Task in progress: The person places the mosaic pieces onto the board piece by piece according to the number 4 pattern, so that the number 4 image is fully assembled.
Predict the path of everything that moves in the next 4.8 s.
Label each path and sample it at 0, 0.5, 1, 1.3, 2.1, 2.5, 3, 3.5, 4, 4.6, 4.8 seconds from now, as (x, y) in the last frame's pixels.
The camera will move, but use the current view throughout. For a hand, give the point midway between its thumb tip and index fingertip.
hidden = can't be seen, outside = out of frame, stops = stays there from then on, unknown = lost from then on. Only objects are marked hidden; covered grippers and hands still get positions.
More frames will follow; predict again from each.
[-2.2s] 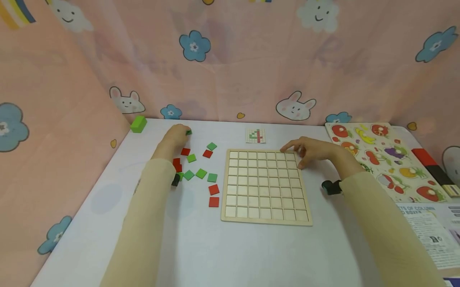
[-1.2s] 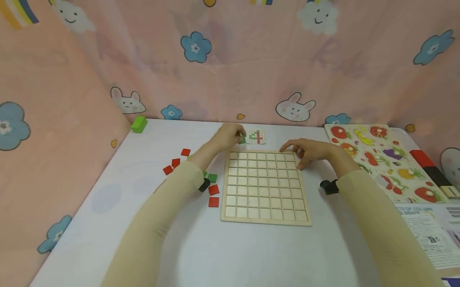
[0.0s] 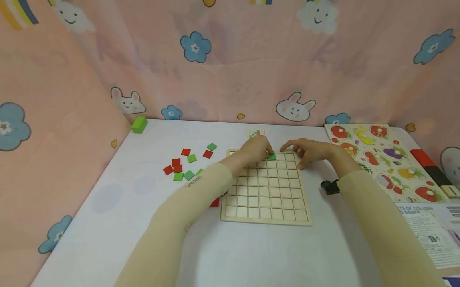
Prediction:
mint green square tile: (212, 147) (212, 147) (211, 146) (220, 142) (262, 164) stops
lime green square tile: (192, 159) (192, 159) (192, 159) (192, 159) (192, 159) (192, 159) (192, 159) (199, 154) (249, 160) (253, 171) (252, 172)
left hand: (273, 154) (214, 141) (213, 147) (224, 141) (266, 162) (247, 152) (192, 155) (201, 154) (250, 160) (253, 171) (246, 164)

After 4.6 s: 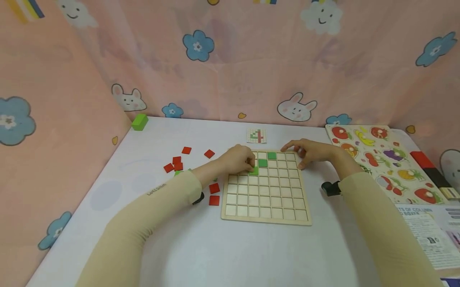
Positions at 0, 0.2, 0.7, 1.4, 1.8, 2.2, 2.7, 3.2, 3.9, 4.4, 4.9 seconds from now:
lime green square tile: (203, 173) (203, 173) (203, 173) (235, 166) (244, 177) stops
mint green square tile: (213, 176) (213, 176) (213, 176) (213, 176) (213, 176) (213, 176) (213, 176) (214, 175) (230, 176) (243, 190) (243, 190)
left hand: (254, 170) (247, 163) (203, 171) (236, 165) (246, 175) (241, 175) (213, 174) (216, 174) (231, 175) (245, 188) (219, 173)

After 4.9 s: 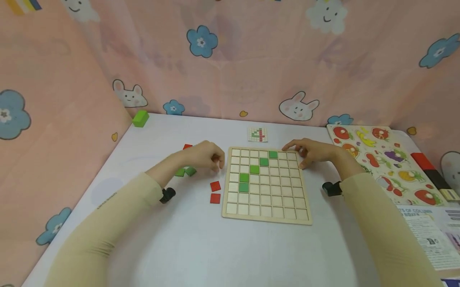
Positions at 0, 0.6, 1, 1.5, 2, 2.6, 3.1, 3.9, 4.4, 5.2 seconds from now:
lime green square tile: (180, 172) (180, 171) (195, 168) (247, 180) (255, 188) stops
mint green square tile: (190, 171) (190, 171) (190, 171) (190, 171) (190, 171) (190, 171) (197, 166) (266, 186) stops
left hand: (220, 171) (182, 171) (194, 166) (249, 179) (258, 188) (203, 164) (200, 169) (269, 184) (270, 190) (214, 153)

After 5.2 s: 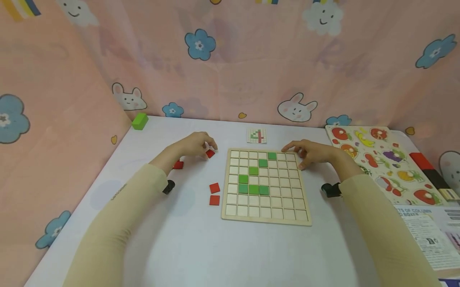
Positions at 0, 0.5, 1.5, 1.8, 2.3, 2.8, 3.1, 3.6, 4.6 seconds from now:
red square tile: (210, 153) (216, 151) (274, 163) stops
red square tile: (187, 150) (187, 150) (187, 150) (187, 150) (187, 150) (189, 149) (210, 144) (266, 164) (274, 172)
left hand: (213, 154) (218, 152) (276, 160) (273, 160) (205, 140) (188, 149) (211, 143) (268, 161) (240, 149)

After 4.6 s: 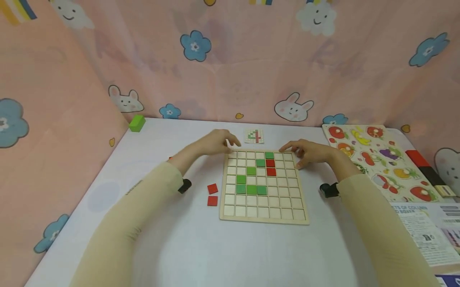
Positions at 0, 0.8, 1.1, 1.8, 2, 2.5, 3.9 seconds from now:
red square tile: hidden (171, 159) (175, 151) (253, 167) (265, 171) (273, 180) (272, 181)
left hand: (237, 149) (173, 161) (178, 154) (254, 167) (266, 174) (275, 177) (218, 154)

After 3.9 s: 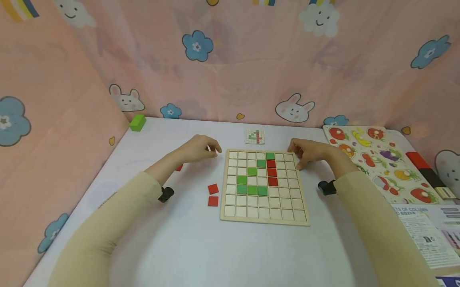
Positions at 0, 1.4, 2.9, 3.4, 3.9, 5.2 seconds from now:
red square tile: (213, 189) (221, 178) (274, 192) stops
red square tile: (213, 202) (213, 202) (213, 202) (213, 202) (213, 201) (276, 203)
left hand: (219, 154) (221, 176) (258, 184) (217, 194) (216, 201) (279, 202)

